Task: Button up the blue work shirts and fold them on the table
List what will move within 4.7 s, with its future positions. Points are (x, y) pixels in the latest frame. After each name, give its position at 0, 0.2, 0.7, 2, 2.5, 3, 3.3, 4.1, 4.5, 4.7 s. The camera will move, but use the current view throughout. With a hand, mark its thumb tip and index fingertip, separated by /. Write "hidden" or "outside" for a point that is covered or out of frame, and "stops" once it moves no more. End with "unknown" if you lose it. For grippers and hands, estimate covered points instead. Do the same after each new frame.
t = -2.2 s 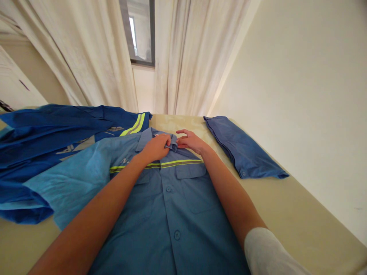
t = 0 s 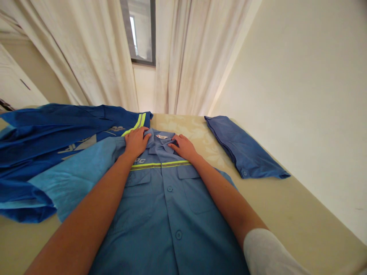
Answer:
light blue short-sleeved work shirt with thin yellow stripe: (170, 199) (170, 199) (170, 199) (169, 198) (168, 198) (168, 197) (169, 195) (171, 194) (171, 191) (174, 193)
left hand: (149, 134)/(148, 129) (152, 139)/(159, 137) (152, 152)/(154, 151) (165, 147)/(161, 149) (147, 132)/(146, 130) (160, 126)/(158, 129) (161, 135)/(161, 134) (160, 160)/(164, 141) (161, 157)/(165, 149) (161, 158)/(167, 150)
right hand: (169, 144)/(172, 141) (172, 142)/(175, 141) (167, 147)/(176, 140) (173, 141)/(172, 137) (169, 145)/(171, 141) (175, 137)/(176, 135) (181, 138)/(185, 132) (168, 147)/(168, 144) (197, 135)/(197, 135) (211, 159)/(217, 161)

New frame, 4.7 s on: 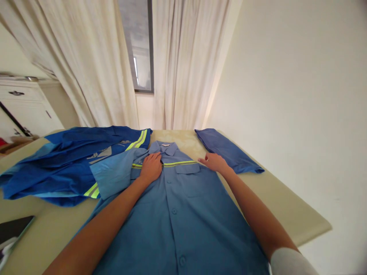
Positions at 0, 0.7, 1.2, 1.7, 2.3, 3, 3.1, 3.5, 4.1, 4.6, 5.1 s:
light blue short-sleeved work shirt with thin yellow stripe: (171, 191) (169, 214) (167, 212) (167, 212) (169, 210) (172, 206) (174, 208) (174, 209) (173, 208) (175, 221) (174, 214)
left hand: (160, 162)/(164, 156) (179, 174)/(178, 176) (169, 174)/(172, 173) (173, 172)/(175, 173) (186, 186)/(181, 173) (202, 207)/(200, 190) (206, 208)/(201, 190) (177, 181)/(174, 179) (92, 158)/(91, 158) (154, 267)/(153, 236) (168, 213)/(168, 215)
right hand: (199, 161)/(204, 162) (186, 186)/(184, 185) (189, 189)/(183, 183) (192, 178)/(189, 168) (209, 158)/(202, 150) (225, 153)/(220, 146) (222, 154)/(217, 147) (201, 169)/(201, 163) (201, 170)/(201, 164) (191, 177)/(192, 176) (174, 189)/(174, 188)

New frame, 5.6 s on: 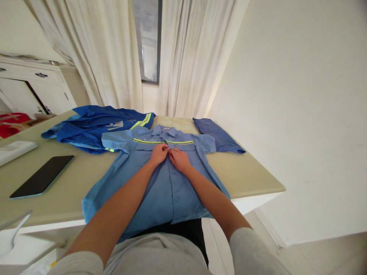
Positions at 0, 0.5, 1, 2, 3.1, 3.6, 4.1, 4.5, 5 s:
left hand: (171, 149)/(170, 151) (174, 149)/(169, 149) (165, 153)/(165, 147) (169, 148)/(172, 147) (176, 152)/(174, 155) (181, 168)/(173, 171) (183, 158)/(177, 163) (184, 158)/(180, 162) (150, 216)/(156, 195)
right hand: (169, 154)/(169, 154) (170, 153)/(171, 155) (169, 154)/(169, 150) (172, 158)/(172, 155) (173, 158)/(178, 158) (174, 183)/(176, 179) (177, 178)/(176, 181) (181, 172)/(185, 177) (210, 187)/(212, 178)

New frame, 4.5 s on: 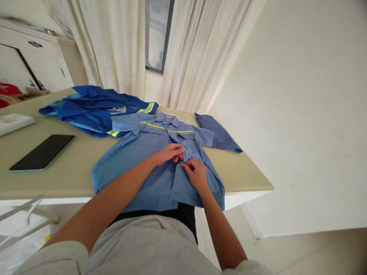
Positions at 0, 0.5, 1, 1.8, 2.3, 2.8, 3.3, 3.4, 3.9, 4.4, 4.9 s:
left hand: (186, 149)/(181, 153) (150, 199)/(157, 181) (96, 202)/(105, 186) (86, 225)/(112, 206) (168, 194)/(170, 189) (176, 158)/(174, 161) (168, 143)/(170, 141) (168, 143)/(171, 142) (170, 143)/(171, 144) (169, 142)/(172, 140) (170, 144)/(172, 141)
right hand: (182, 163)/(185, 168) (207, 179)/(210, 171) (219, 201)/(216, 184) (232, 204)/(228, 188) (177, 165)/(179, 157) (176, 142)/(174, 145) (171, 144)/(171, 142) stops

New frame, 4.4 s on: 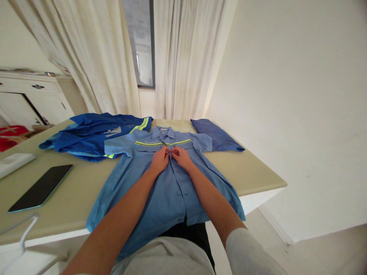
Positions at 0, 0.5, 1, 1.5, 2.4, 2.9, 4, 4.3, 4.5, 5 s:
left hand: (167, 154)/(170, 151) (168, 156)/(170, 152) (168, 155)/(171, 153) (169, 155)/(170, 152) (166, 154)/(167, 149) (171, 159)/(170, 160) (175, 172)/(176, 172) (175, 171)/(178, 168) (175, 171)/(181, 165) (173, 170)/(176, 168)
right hand: (171, 154)/(169, 154) (171, 155)/(170, 154) (171, 155)/(170, 155) (172, 153)/(169, 153) (171, 150)/(174, 153) (180, 163)/(179, 165) (180, 170)/(180, 170) (178, 170)/(178, 169) stops

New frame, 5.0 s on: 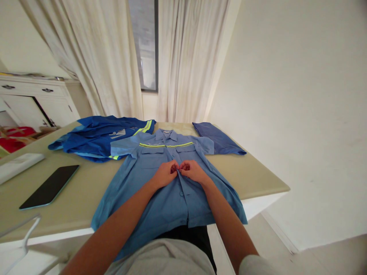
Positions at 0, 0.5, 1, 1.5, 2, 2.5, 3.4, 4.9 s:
light blue short-sleeved work shirt with thin yellow stripe: (178, 173) (178, 174) (178, 174) (179, 174) (179, 174) (178, 173) (177, 174) (175, 165)
left hand: (176, 172)/(179, 170) (176, 172)/(176, 173) (177, 174)/(176, 176) (178, 173)/(177, 175) (178, 171)/(179, 172) (178, 170)/(179, 170) (177, 173)/(177, 173) (170, 156)/(171, 158)
right hand: (180, 172)/(180, 171) (180, 175)/(179, 174) (180, 174)/(178, 173) (182, 175)/(180, 172) (182, 174)/(181, 171) (181, 172)/(180, 172) (179, 171)/(180, 172) (178, 182)/(182, 176)

